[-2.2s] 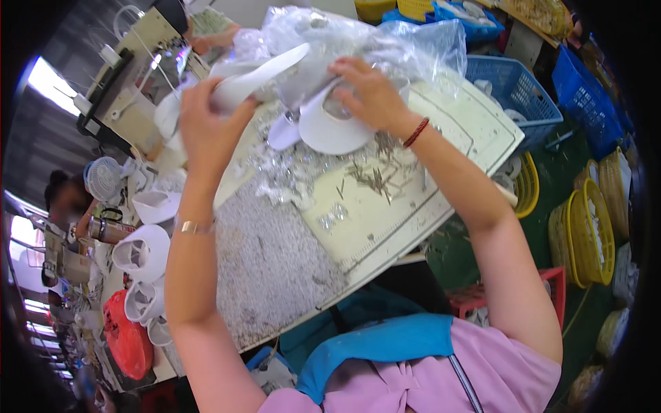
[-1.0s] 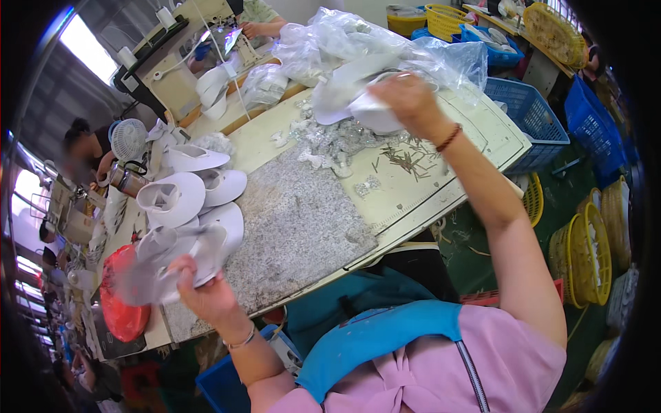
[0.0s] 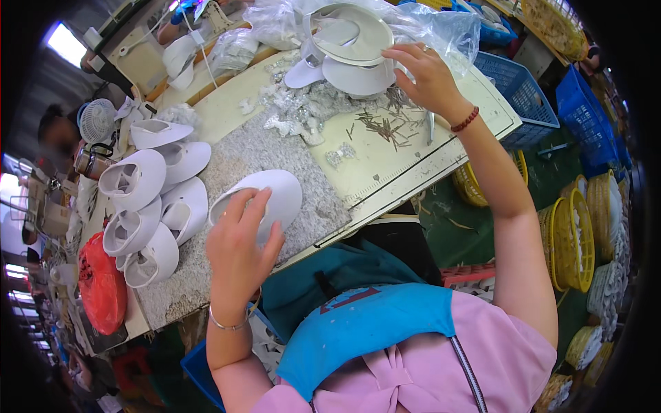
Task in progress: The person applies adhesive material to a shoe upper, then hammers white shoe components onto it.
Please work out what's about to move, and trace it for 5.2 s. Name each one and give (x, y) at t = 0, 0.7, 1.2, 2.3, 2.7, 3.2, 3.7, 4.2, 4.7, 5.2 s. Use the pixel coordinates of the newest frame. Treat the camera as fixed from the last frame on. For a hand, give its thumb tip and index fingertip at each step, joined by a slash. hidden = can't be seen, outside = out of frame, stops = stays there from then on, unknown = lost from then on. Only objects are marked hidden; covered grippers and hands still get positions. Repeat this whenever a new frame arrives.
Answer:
white beaded bow: hidden hidden (316, 125) (327, 194) (328, 198) (332, 203) (340, 208) (339, 202) stops
left hand: (272, 225)/(265, 192) (311, 115)/(307, 114) (316, 136)/(323, 122) (326, 195)/(333, 182) (327, 201)/(331, 188) (330, 206)/(335, 194) (333, 208)/(346, 199) (338, 205)/(344, 195) (337, 204)/(334, 189) (337, 204)/(336, 190)
right hand: (399, 72)/(385, 54) (394, 117)/(394, 114) (390, 110)/(395, 114) (354, 193)/(345, 188) (355, 196)/(344, 192) (354, 197)/(344, 196) (355, 205)/(349, 199) (354, 194)/(347, 188) (346, 203)/(340, 182) (349, 203)/(337, 183)

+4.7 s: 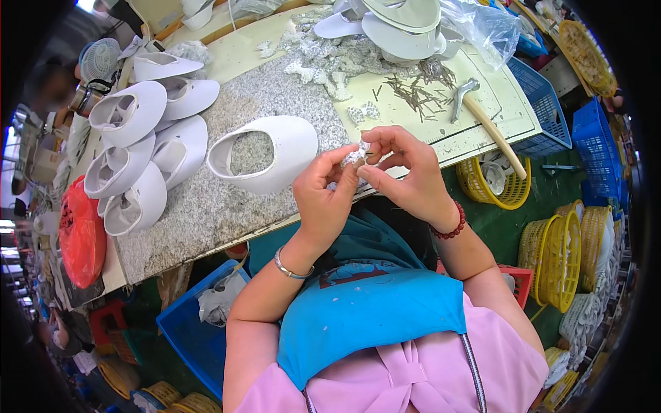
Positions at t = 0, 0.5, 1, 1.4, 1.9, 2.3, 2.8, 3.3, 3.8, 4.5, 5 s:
white shoe upper: (262, 153) (262, 153) (262, 153) (262, 153) (262, 153) (262, 153) (262, 153) (262, 153) (269, 144) (319, 153) (324, 154)
white beaded bow: (356, 156) (357, 159) (343, 160) (343, 166) (354, 168) (354, 171) (358, 176) (355, 177) (347, 164) (333, 185) (333, 159)
left hand: (356, 163)/(355, 147) (357, 163)/(358, 148) (352, 163)/(345, 142) (347, 167)/(344, 143) (346, 166)/(342, 149) (344, 171)/(342, 162) (348, 177)/(348, 171) (350, 178)/(354, 167) (299, 169)/(285, 137) (303, 163)/(304, 148) (316, 170)/(310, 156)
right hand: (368, 164)/(366, 139) (371, 164)/(362, 139) (363, 159)/(352, 144) (358, 161)/(351, 140) (367, 167)/(357, 137) (367, 168)/(359, 150) (363, 182)/(359, 161) (362, 170)/(353, 154) (359, 168)/(347, 153) (335, 184)/(321, 176) (339, 164)/(335, 145)

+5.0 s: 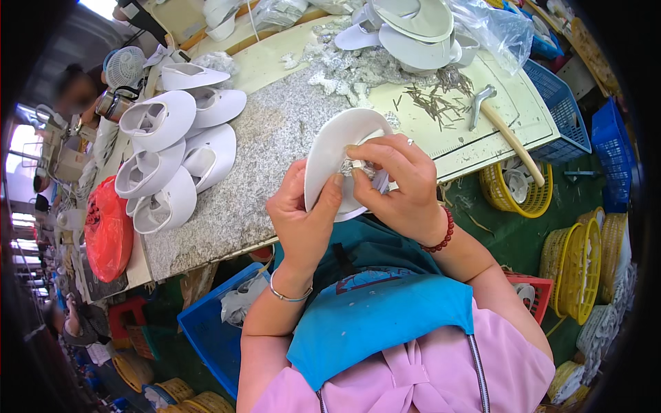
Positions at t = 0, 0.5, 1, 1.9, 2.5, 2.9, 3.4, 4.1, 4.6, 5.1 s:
white shoe upper: (346, 162) (349, 159) (356, 157) (354, 166) (355, 170) (355, 171) (360, 179) (362, 183) (366, 188) (373, 196)
white beaded bow: (353, 167) (358, 166) (355, 170) (350, 179) (355, 181) (359, 183) (368, 180) (372, 194) (370, 197) (377, 213)
left hand: (338, 178)/(332, 164) (338, 183)/(336, 166) (341, 193)/(337, 159) (345, 190)/(337, 160) (349, 191)/(346, 167) (351, 190)/(347, 164) (371, 202)/(354, 166) (363, 193)/(359, 175) (362, 196)/(360, 172) (365, 205)/(369, 182)
right hand: (360, 172)/(355, 154) (356, 167)/(356, 151) (353, 168)/(356, 153) (366, 179)/(362, 170) (368, 183)/(370, 183) (372, 180)/(374, 177) (377, 179)/(380, 161) (382, 185)/(374, 172) (382, 188)/(381, 177) (387, 193)/(394, 164)

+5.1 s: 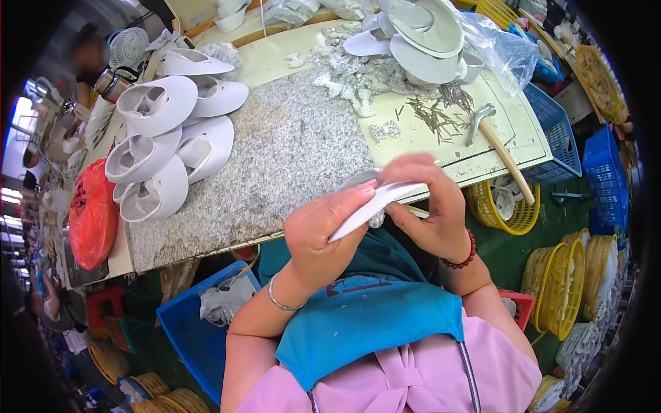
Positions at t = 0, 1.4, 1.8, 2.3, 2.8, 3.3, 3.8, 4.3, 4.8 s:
white shoe upper: (375, 201) (366, 196) (363, 197) (313, 172) stops
left hand: (363, 210)/(370, 187) (361, 215)/(359, 194) (362, 216)/(363, 197) (309, 216)/(325, 193) (317, 210)/(316, 198) (321, 206)/(321, 194) (321, 206)/(316, 206) (323, 207)/(320, 198) (324, 207)/(325, 195)
right hand: (386, 199)/(398, 172) (379, 208)/(388, 201) (374, 207)/(387, 202) (358, 210)/(346, 198) (332, 190)/(336, 189) (335, 189)/(341, 189) (328, 195)/(333, 189) (332, 189)/(338, 188) (345, 183)/(337, 178)

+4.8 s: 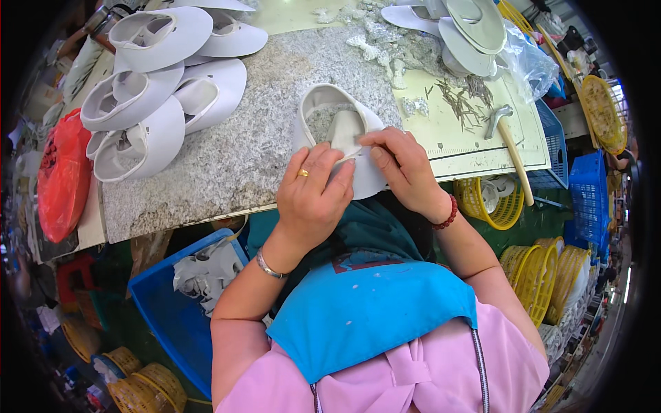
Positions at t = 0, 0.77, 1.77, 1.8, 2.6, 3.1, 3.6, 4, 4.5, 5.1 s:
white shoe upper: (340, 136) (342, 127) (352, 138) (349, 137) (348, 139) (351, 138) (354, 137) (353, 140) (350, 139) (344, 139)
wooden-handled hammer: (512, 150) (512, 150) (512, 135) (505, 135) (430, 167) (430, 170) (430, 166) (425, 168) (428, 161) (405, 145)
left hand: (345, 177)/(350, 163) (341, 174)/(349, 156) (347, 183)/(354, 164) (342, 182)/(349, 163) (338, 180)/(351, 160) (341, 172)/(353, 159) (338, 166)/(354, 157) (337, 167)/(360, 154) (336, 174)/(354, 154) (335, 170)/(337, 158)
right hand: (373, 153)/(365, 147) (368, 153)/(361, 144) (514, 150)/(512, 134) (503, 149)/(501, 131) (423, 185)/(411, 150) (425, 183)/(411, 149) (424, 184)/(412, 150) (424, 180)/(409, 156) (421, 179)/(409, 151) (404, 163)/(384, 130)

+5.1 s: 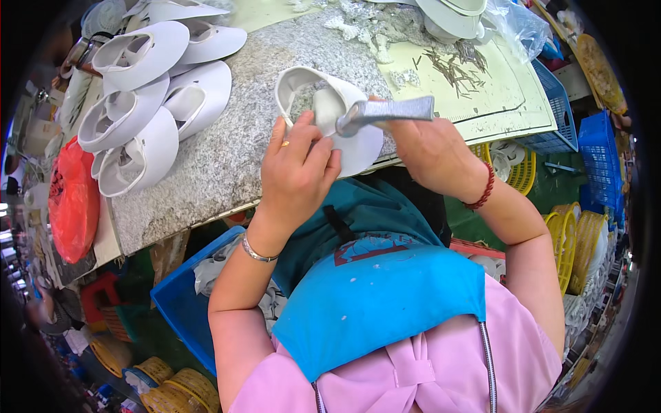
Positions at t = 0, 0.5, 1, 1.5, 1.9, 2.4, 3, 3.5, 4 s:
white shoe upper: (329, 119) (327, 113) (328, 115) (271, 19) (255, 6) (263, 16) stops
white shoe upper: (456, 3) (456, 3) (456, 3) (456, 3) (456, 3) outside (320, 75) (336, 82) (336, 82)
wooden-handled hammer: (395, 117) (425, 121) (390, 117) (509, 99) (520, 113) (520, 107) stops
left hand: (331, 152)/(330, 140) (334, 149)/(326, 146) (337, 149)/(330, 140) (284, 48)/(284, 24) (279, 24)/(269, 4) outside (269, 75)/(274, 63) (360, 60)/(368, 45) (372, 53)/(377, 48)
right hand: (399, 136)/(372, 105) (403, 135)/(382, 94) (403, 143)/(374, 109) (507, 102)/(510, 84) (503, 90)/(505, 76) (441, 46)/(443, 21) (459, 82)/(459, 71) (439, 76)/(443, 76) (456, 65)/(455, 68)

